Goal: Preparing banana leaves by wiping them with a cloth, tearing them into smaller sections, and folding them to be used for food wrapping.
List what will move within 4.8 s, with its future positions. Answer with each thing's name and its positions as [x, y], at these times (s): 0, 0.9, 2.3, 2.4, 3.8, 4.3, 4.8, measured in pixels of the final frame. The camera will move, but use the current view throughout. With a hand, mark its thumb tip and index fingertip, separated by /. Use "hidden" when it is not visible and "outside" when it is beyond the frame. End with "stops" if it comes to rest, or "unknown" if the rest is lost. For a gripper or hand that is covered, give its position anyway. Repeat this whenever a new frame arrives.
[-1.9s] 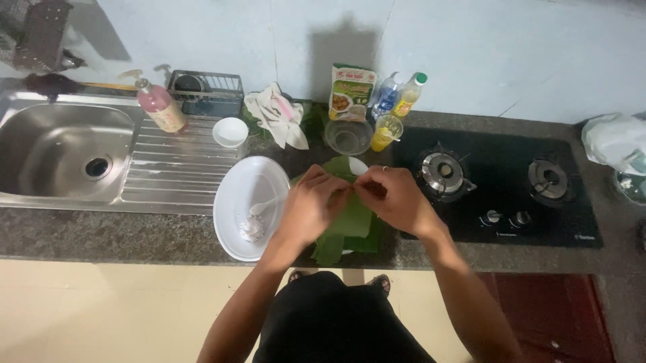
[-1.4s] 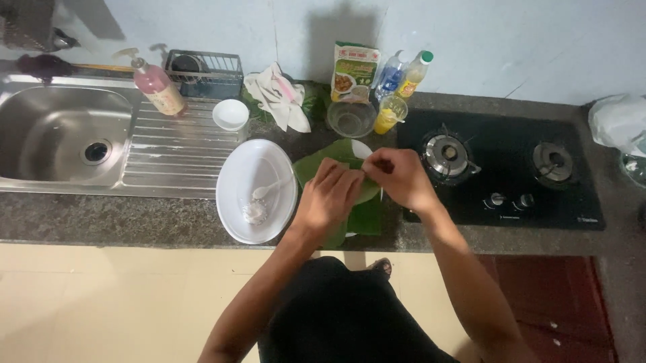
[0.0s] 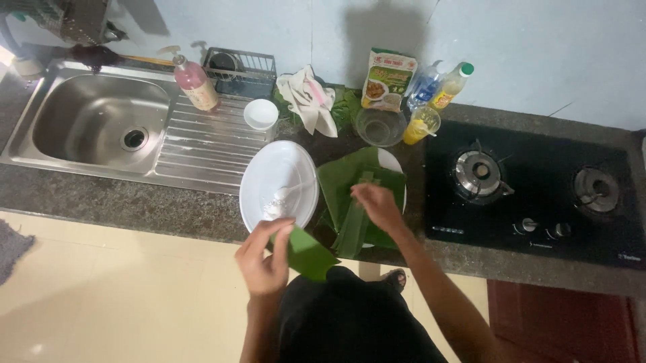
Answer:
small banana leaf piece: [309, 254] [346, 225] [363, 238] [364, 238] [264, 241] [315, 212] [358, 207]
left hand: [289, 226]/[295, 222] [338, 198]/[343, 194] [363, 201]/[365, 198] [365, 201]/[367, 198] [185, 224]/[190, 216] [305, 182]/[312, 176] [357, 177]/[343, 165]
right hand: [358, 190]/[353, 190] [356, 209]/[357, 207] [368, 190]/[369, 198] [370, 188]/[370, 197] [398, 193]/[399, 200] [372, 186]/[377, 186] [366, 218]/[364, 221]

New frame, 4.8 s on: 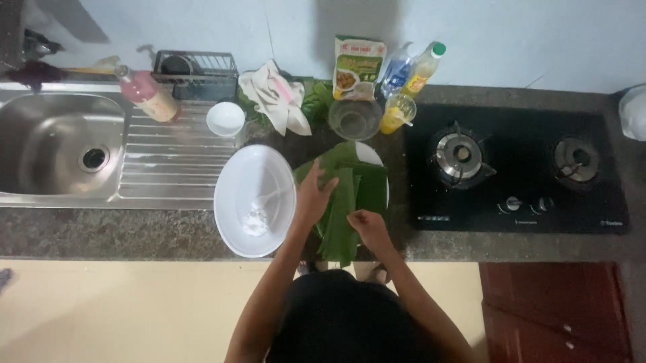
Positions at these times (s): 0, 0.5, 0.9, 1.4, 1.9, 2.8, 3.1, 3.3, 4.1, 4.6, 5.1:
large glossy banana leaf sheet: [370, 194] [370, 194] [370, 196] [396, 192] [425, 180] [354, 179] [343, 174] [328, 164] [300, 174] stops
bright green banana leaf sheet: hidden hidden hidden [360, 215] [360, 215] [360, 215] [360, 215] [360, 215] [368, 180] [368, 186] [405, 170]
dull olive banana leaf sheet: [331, 163] [331, 163] [331, 163] [334, 179] [338, 181] hidden hidden hidden [352, 169] stops
left hand: [335, 178]/[320, 166] [352, 218]/[326, 207] [351, 216]/[326, 201] [338, 216]/[317, 201] [340, 217]/[327, 210] [324, 181]/[331, 184] [341, 185]/[326, 173] [328, 177]/[312, 167] [307, 186]/[294, 179] stops
right hand: [350, 216]/[350, 218] [371, 220]/[389, 216] [365, 220]/[378, 216] [410, 201]/[419, 197] [442, 189]/[451, 179] [379, 186]/[377, 179] [388, 191]/[384, 197] [372, 217]/[377, 218] [377, 180]/[385, 172] [383, 174]/[387, 175] [436, 163]/[436, 164]

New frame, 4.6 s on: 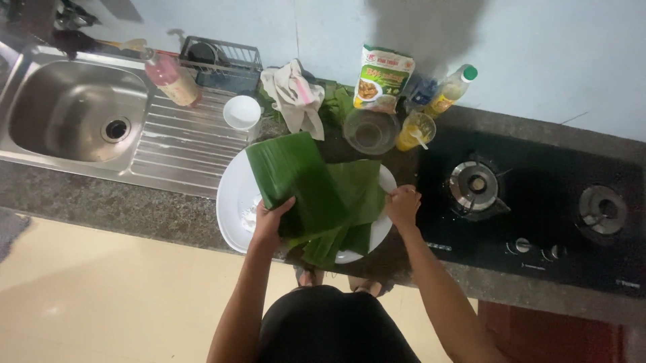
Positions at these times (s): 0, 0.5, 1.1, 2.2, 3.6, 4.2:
large glossy banana leaf sheet: [296, 187] [300, 186] [293, 101] stops
bright green banana leaf sheet: [371, 207] [408, 203] [430, 242] [426, 214] [394, 284] [409, 313]
left hand: [300, 199]/[289, 187] [304, 198]/[292, 188] [291, 112]/[278, 125] [370, 185]/[350, 209] [287, 232]/[277, 210] [381, 206]/[386, 203]
right hand: [391, 196]/[394, 197] [444, 199]/[445, 199] [473, 268]/[479, 256] [523, 289]/[509, 286] [446, 207]/[438, 199] [405, 213]/[389, 193]

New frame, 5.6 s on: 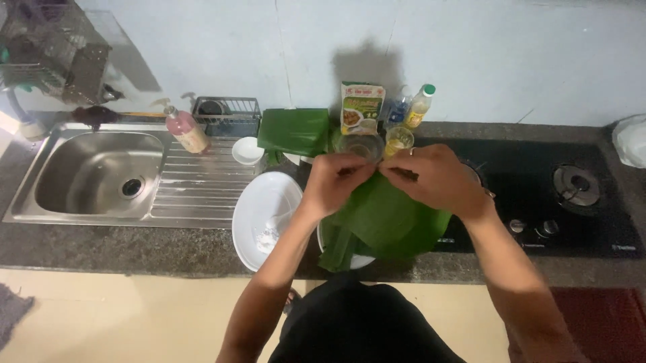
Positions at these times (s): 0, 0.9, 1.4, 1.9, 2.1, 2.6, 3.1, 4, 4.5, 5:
bright green banana leaf sheet: [392, 215] [395, 203] [473, 237] [521, 258] [514, 260] [493, 274] [469, 227] [385, 215] [382, 214] [386, 209]
narrow banana leaf strip: hidden [337, 154] [314, 176] [341, 241] [341, 251] [353, 241] hidden hidden hidden hidden
left hand: [371, 164]/[375, 171] [345, 144]/[348, 153] [312, 161]/[295, 178] [350, 212]/[351, 216] [360, 228]/[354, 235] [378, 196]/[361, 178] [390, 208]/[395, 206] [394, 166]/[395, 173] [386, 167]/[383, 177] [388, 165]/[394, 163]
right hand: [384, 171]/[377, 167] [430, 184]/[423, 177] unknown

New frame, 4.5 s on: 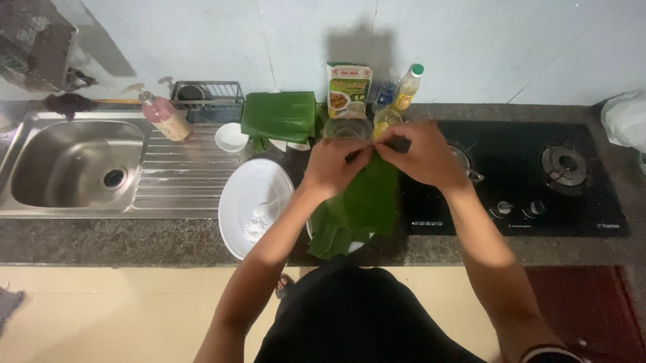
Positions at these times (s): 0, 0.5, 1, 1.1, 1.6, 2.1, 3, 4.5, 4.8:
bright green banana leaf sheet: [367, 197] [372, 192] [372, 195] [372, 195] [245, 240] [245, 222] [348, 201] [353, 192] [263, 213]
narrow banana leaf strip: hidden hidden hidden hidden hidden hidden hidden [388, 196] [359, 218]
left hand: [371, 148]/[368, 159] [372, 145]/[379, 144] [376, 154]/[380, 155] [370, 165]/[376, 166] [168, 232]/[168, 218] [210, 180]/[209, 179] [340, 162]/[344, 157] [328, 177]/[342, 176] [217, 172]/[223, 170]
right hand: [374, 143]/[371, 144] [385, 139]/[381, 140] [370, 145]/[381, 159] [373, 157]/[390, 169] [373, 178]/[373, 182] [351, 179]/[369, 170] [360, 163]/[366, 169] [371, 167]/[369, 168] [374, 187]/[373, 186]

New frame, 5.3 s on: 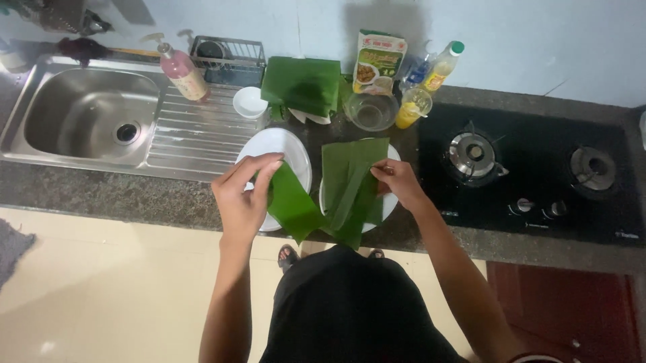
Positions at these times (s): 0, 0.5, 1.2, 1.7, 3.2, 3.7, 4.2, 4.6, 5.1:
bright green banana leaf sheet: [293, 204] [302, 201] [360, 194] [364, 204] [319, 193] [350, 199] [360, 201] [353, 191] [360, 191]
left hand: [277, 158]/[286, 155] [295, 160]/[301, 156] [352, 164]/[353, 159] [361, 175]/[365, 174] [299, 153]/[307, 153] [362, 161]/[362, 162] [353, 194]/[343, 187] [350, 207]/[341, 204] [366, 206]/[345, 201]
right hand: [369, 168]/[370, 169] [359, 158]/[361, 154] [374, 174]/[371, 173] [368, 173]/[364, 171] [373, 166]/[374, 170] [391, 204]/[389, 210] [378, 210]/[379, 210] [358, 205]/[361, 204] [376, 218]/[379, 210]

